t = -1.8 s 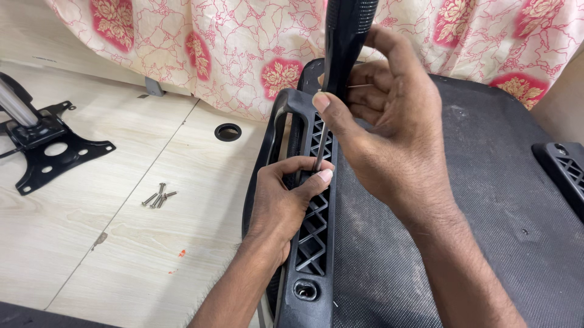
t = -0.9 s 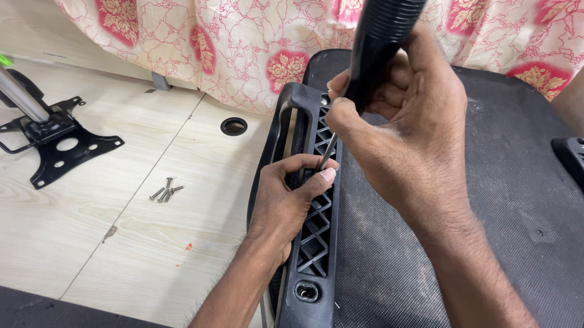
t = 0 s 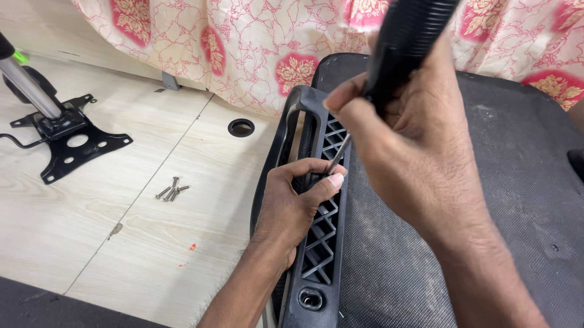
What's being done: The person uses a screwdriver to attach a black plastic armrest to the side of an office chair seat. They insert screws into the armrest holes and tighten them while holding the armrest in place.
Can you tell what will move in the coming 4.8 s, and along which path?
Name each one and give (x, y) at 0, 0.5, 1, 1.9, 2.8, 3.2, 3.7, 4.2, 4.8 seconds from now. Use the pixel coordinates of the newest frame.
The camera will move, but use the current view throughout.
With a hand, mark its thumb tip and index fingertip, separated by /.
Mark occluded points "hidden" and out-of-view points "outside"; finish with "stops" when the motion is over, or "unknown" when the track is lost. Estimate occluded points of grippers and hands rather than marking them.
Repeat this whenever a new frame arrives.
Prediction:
right hand: (361, 102)/(385, 30) (353, 99)/(388, 36) (341, 94)/(379, 88) (344, 107)/(382, 70) (341, 94)/(372, 84) (351, 105)/(386, 44) (346, 98)/(392, 62) (354, 94)/(388, 36) (358, 95)/(389, 41)

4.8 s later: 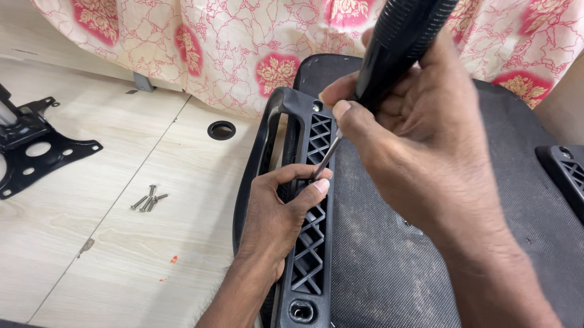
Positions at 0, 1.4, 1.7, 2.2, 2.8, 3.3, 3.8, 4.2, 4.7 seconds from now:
black-handled screwdriver: (376, 82) (377, 82) (378, 89) (356, 87) (382, 87) (362, 87) (361, 78) (365, 83) (359, 78)
left hand: (329, 187)/(329, 182) (331, 188)/(329, 183) (328, 186)/(330, 180) (326, 186)/(320, 164) (325, 185)/(314, 181) (323, 184)/(315, 177) (325, 183)/(316, 178) (327, 185)/(321, 185) (339, 198)/(308, 150)
right hand: (344, 99)/(375, 45) (340, 104)/(389, 31) (355, 102)/(390, 25) (320, 104)/(383, 17) (347, 88)/(411, 25) (332, 100)/(383, 27) (332, 90)/(380, 40) (351, 96)/(384, 34) (332, 83)/(368, 38)

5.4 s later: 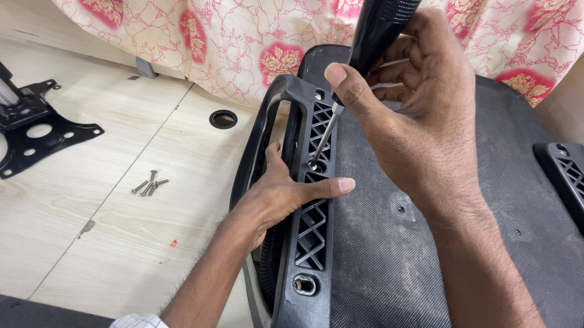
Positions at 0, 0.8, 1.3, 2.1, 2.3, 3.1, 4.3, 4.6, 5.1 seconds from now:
black-handled screwdriver: (362, 60) (354, 56) (365, 60) (363, 56) (374, 60) (372, 62) (381, 62) (381, 58) (371, 58)
left hand: (346, 192)/(275, 147) (333, 172)/(312, 126) (325, 170)/(318, 159) stops
right hand: (334, 68)/(373, 24) (330, 69)/(382, 19) (354, 74)/(377, 11) (350, 65)/(379, 2) (336, 66)/(376, 22) (329, 76)/(382, 14) (340, 76)/(386, 17) (353, 70)/(386, 15) (352, 76)/(385, 1)

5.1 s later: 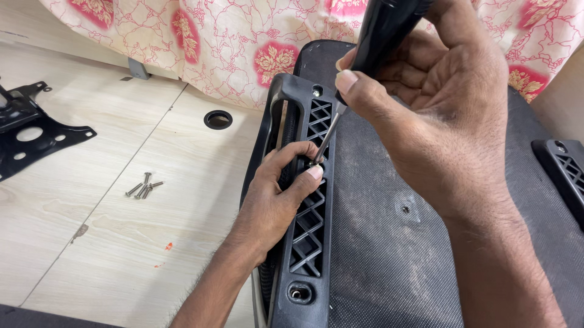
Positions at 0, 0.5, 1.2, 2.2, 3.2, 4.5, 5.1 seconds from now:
black-handled screwdriver: (370, 56) (392, 56) (386, 57) (372, 53) (377, 57) (385, 57) (387, 57)
right hand: (350, 75)/outside (351, 66)/(390, 20) (349, 68)/(393, 22) (349, 74)/(380, 14) (339, 80)/(366, 37) (361, 74)/outside (347, 79)/(389, 19)

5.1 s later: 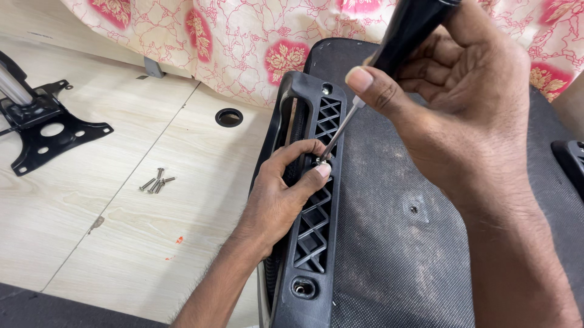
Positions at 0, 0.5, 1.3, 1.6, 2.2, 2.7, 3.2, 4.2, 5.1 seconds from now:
black-handled screwdriver: (393, 53) (402, 56) (391, 52) (382, 49) (375, 51) (404, 55) (418, 55) (421, 57) (454, 61)
right hand: (353, 75)/(396, 14) (347, 69)/(382, 36) (350, 67)/(388, 36) (365, 66)/outside (358, 74)/(375, 15) (371, 64)/(402, 19) (381, 71)/(425, 9) (383, 68)/(419, 14) (481, 25)/outside

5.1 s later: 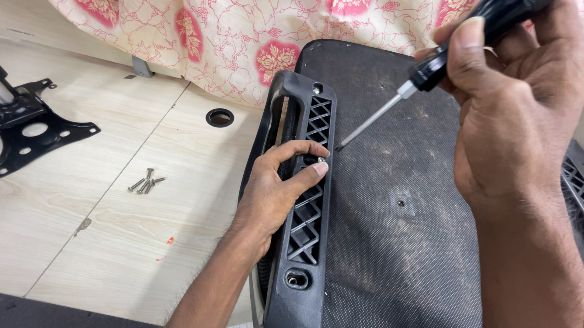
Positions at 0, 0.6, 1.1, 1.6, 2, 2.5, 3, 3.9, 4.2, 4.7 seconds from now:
black-handled screwdriver: (443, 62) (404, 101) (334, 114) (316, 129) (312, 122) (304, 124) (303, 121) (417, 47) outside outside
black plastic armrest: (300, 199) (305, 197) (300, 197) (294, 197) (296, 196) (294, 197) (291, 194) (290, 180) (290, 184) (286, 184)
silver screw: (322, 161) (319, 150) (251, 159) (144, 164) (131, 170) (134, 178) hidden hidden hidden hidden
left hand: (326, 171)/(327, 161) (316, 148)/(318, 144) (239, 143)/(255, 145) (162, 159)/(161, 159) (142, 170)/(139, 170) (140, 174)/(137, 174) (148, 152)/(141, 149) (311, 87)/(309, 111) (313, 85)/(316, 109) (302, 83)/(303, 115)
right hand: (468, 29)/(489, 1) (396, 79)/(407, 48) (285, 150)/(345, 129) (291, 169)/(328, 143) (287, 164)/(317, 142) (282, 164)/(310, 144) (281, 163)/(312, 139) (389, 43)/(401, 42) outside outside

